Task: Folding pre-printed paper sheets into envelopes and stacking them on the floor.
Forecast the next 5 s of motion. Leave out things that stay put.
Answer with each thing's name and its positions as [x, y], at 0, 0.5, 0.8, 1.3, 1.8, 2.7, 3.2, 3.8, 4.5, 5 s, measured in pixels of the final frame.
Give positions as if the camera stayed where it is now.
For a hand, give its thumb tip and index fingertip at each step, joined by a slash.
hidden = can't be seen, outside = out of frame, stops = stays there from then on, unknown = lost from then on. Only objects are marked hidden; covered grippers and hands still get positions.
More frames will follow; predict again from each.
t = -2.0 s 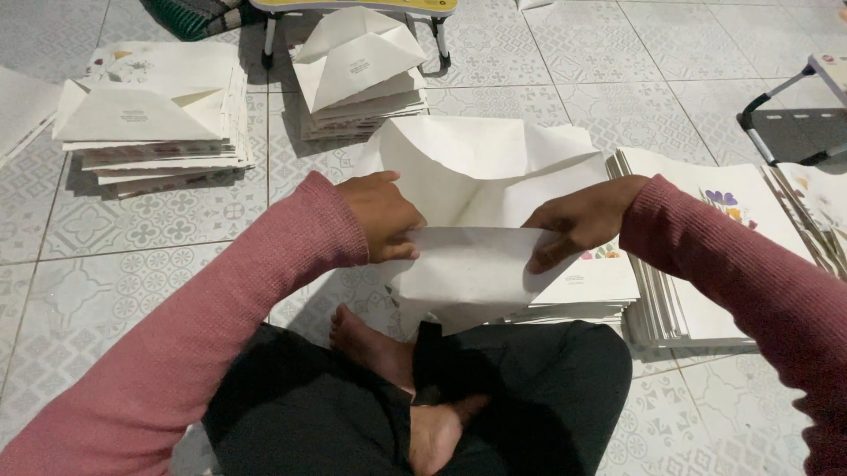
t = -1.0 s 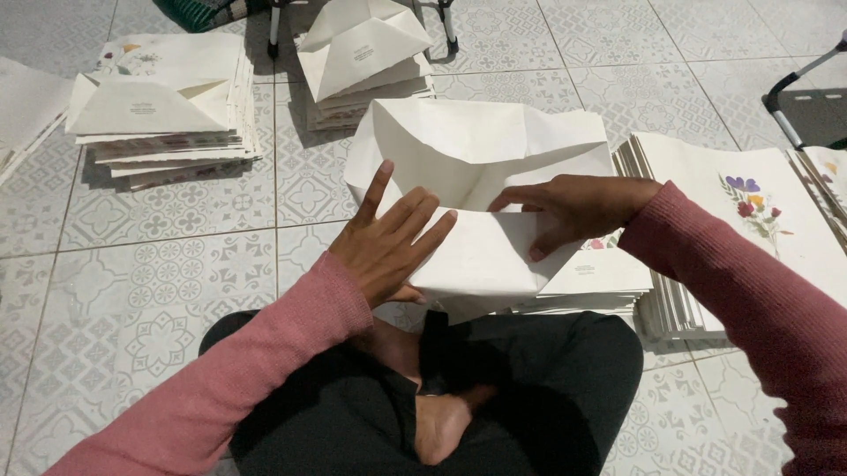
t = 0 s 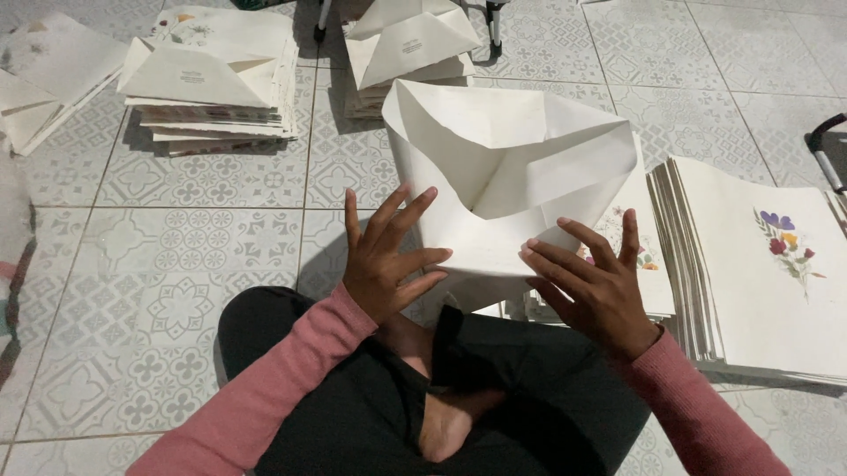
white floral-print paper bag: [503, 192] [504, 184] [509, 178] [519, 170] [533, 167] [507, 171] [497, 165] [492, 162] [483, 151] [491, 156]
left hand: [453, 268]/[447, 255] [451, 254]/[442, 251] [459, 255]/[453, 247] [455, 243]/[449, 243] [462, 232]/[461, 220] [442, 225]/[440, 228] [482, 252]/[490, 243] [484, 257]/[486, 239] [491, 245]/[496, 238] [475, 242]/[473, 241]
right hand: [526, 281]/[523, 253] [515, 260]/[513, 245] [502, 260]/[495, 243] [511, 252]/[503, 243] [501, 240]/[492, 231] [536, 252]/[538, 256] [579, 215]/[570, 176] [567, 215]/[555, 197] [538, 222]/[548, 220] [520, 220]/[533, 221]

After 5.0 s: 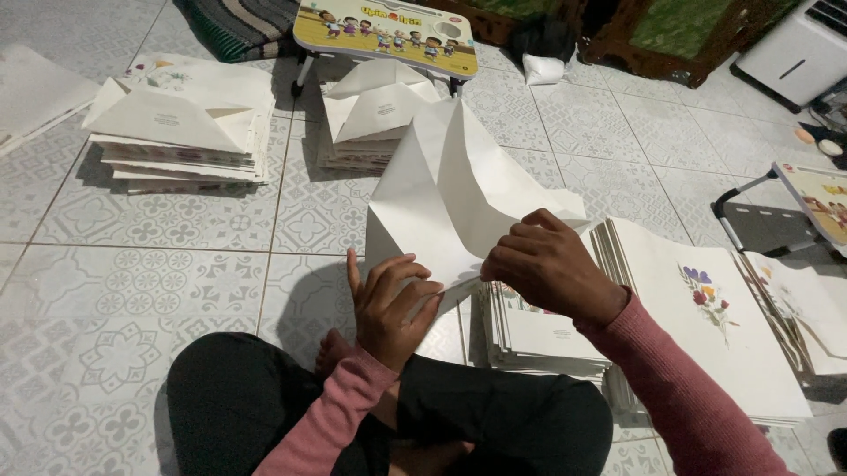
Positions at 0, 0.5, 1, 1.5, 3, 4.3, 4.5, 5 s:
white floral-print paper bag: [457, 212] [453, 212] [467, 235] [511, 337] [454, 248] [394, 277] stops
left hand: [442, 289]/[440, 288] [444, 290]/[439, 301] [391, 232]/[348, 204] [455, 294]/[469, 282] [360, 210]/[344, 166] [339, 272]/[333, 275] [346, 258]/[334, 268] [355, 255]/[347, 270]
right hand: [482, 270]/[494, 270] [465, 283]/[468, 287] [517, 320]/[523, 322] [516, 289]/[519, 249] [570, 193]/[563, 197] [450, 276]/[453, 285] [443, 271]/[447, 273] [437, 288]/[420, 254]

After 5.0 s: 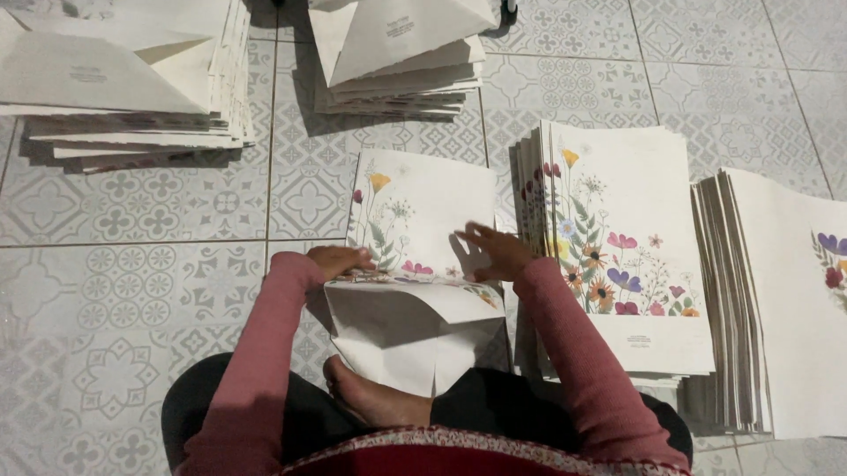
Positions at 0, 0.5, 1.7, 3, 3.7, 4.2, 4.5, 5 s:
left hand: [371, 250]/[365, 257] [335, 300]/[355, 272] [368, 278]/[357, 269] [390, 284]/[380, 254] [362, 294]/[334, 268] [354, 303]/[339, 279] [360, 299]/[357, 269] [375, 313]/[358, 273]
right hand: [476, 277]/[456, 233] [491, 303]/[474, 276] [476, 286]/[475, 279] [424, 280]/[431, 247] [388, 282]/[400, 245] [384, 277]/[397, 255] [391, 281]/[394, 279] [386, 295]/[374, 260]

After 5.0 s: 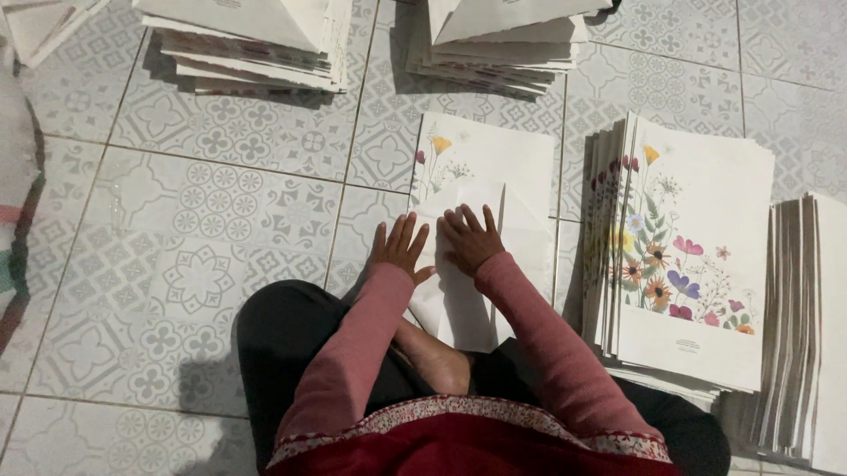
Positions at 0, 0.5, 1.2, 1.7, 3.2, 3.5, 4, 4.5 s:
white floral-print paper bag: [479, 225] [481, 226] [480, 231] [489, 201] [491, 205] [494, 204] [500, 220] [481, 197]
left hand: [437, 268]/[426, 228] [422, 232]/[422, 200] [428, 273]/[444, 249] [449, 262]/[468, 236] [437, 243]/[459, 226] [436, 245]/[457, 227] [438, 248]/[454, 229] [452, 251]/[461, 229]
right hand: [445, 256]/[440, 220] [524, 239]/[527, 198] [513, 274]/[506, 247] [495, 254]/[486, 224] [400, 328]/[379, 311] [434, 306]/[421, 296] [465, 351]/[449, 326] [476, 364]/[458, 347]

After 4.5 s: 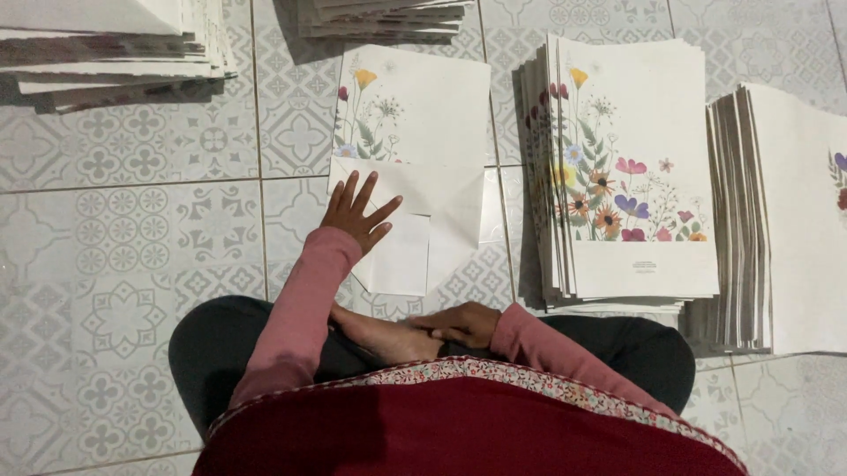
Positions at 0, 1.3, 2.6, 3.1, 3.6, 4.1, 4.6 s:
white floral-print paper bag: [410, 161] [390, 141] [388, 147] [385, 145] [396, 148] [397, 153] [323, 94]
left hand: [392, 225]/[398, 200] [381, 233]/[384, 199] [385, 213]/[376, 185] [379, 215]/[368, 186] [356, 194]/[330, 172] [361, 203]/[317, 191] [250, 211]/[137, 184]
right hand: [435, 335]/[413, 323] [396, 234]/[390, 199] [453, 211]/[455, 179] [381, 205]/[377, 170] [401, 186]/[419, 151] [435, 209]/[475, 188] [368, 188]/[374, 135]

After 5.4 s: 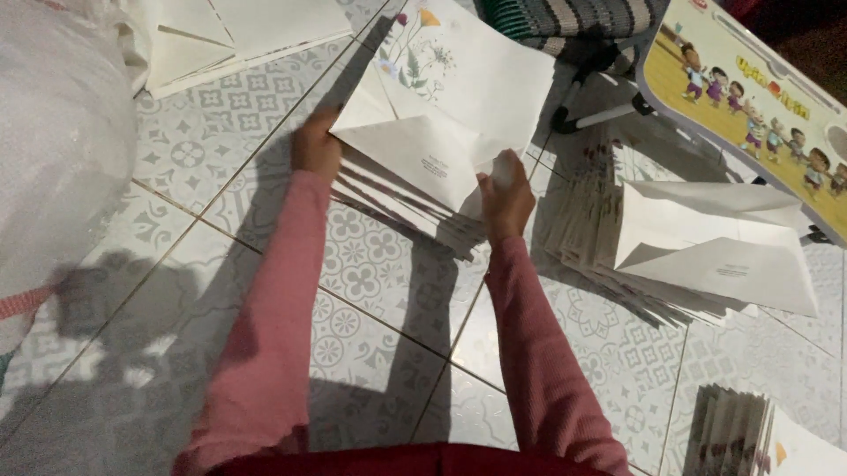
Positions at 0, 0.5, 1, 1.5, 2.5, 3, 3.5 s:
white floral-print paper bag: [443, 108] [444, 128] [407, 50] stops
white floral-print paper bag: [807, 450] [807, 450] [807, 450] [807, 450] [754, 443] [741, 454] outside
left hand: [338, 126]/[353, 111] [412, 159]/[415, 122] [384, 331]/[386, 276] outside outside outside outside
right hand: [480, 172]/[508, 149] [468, 188]/[502, 163] [522, 434]/[528, 387] outside outside unknown

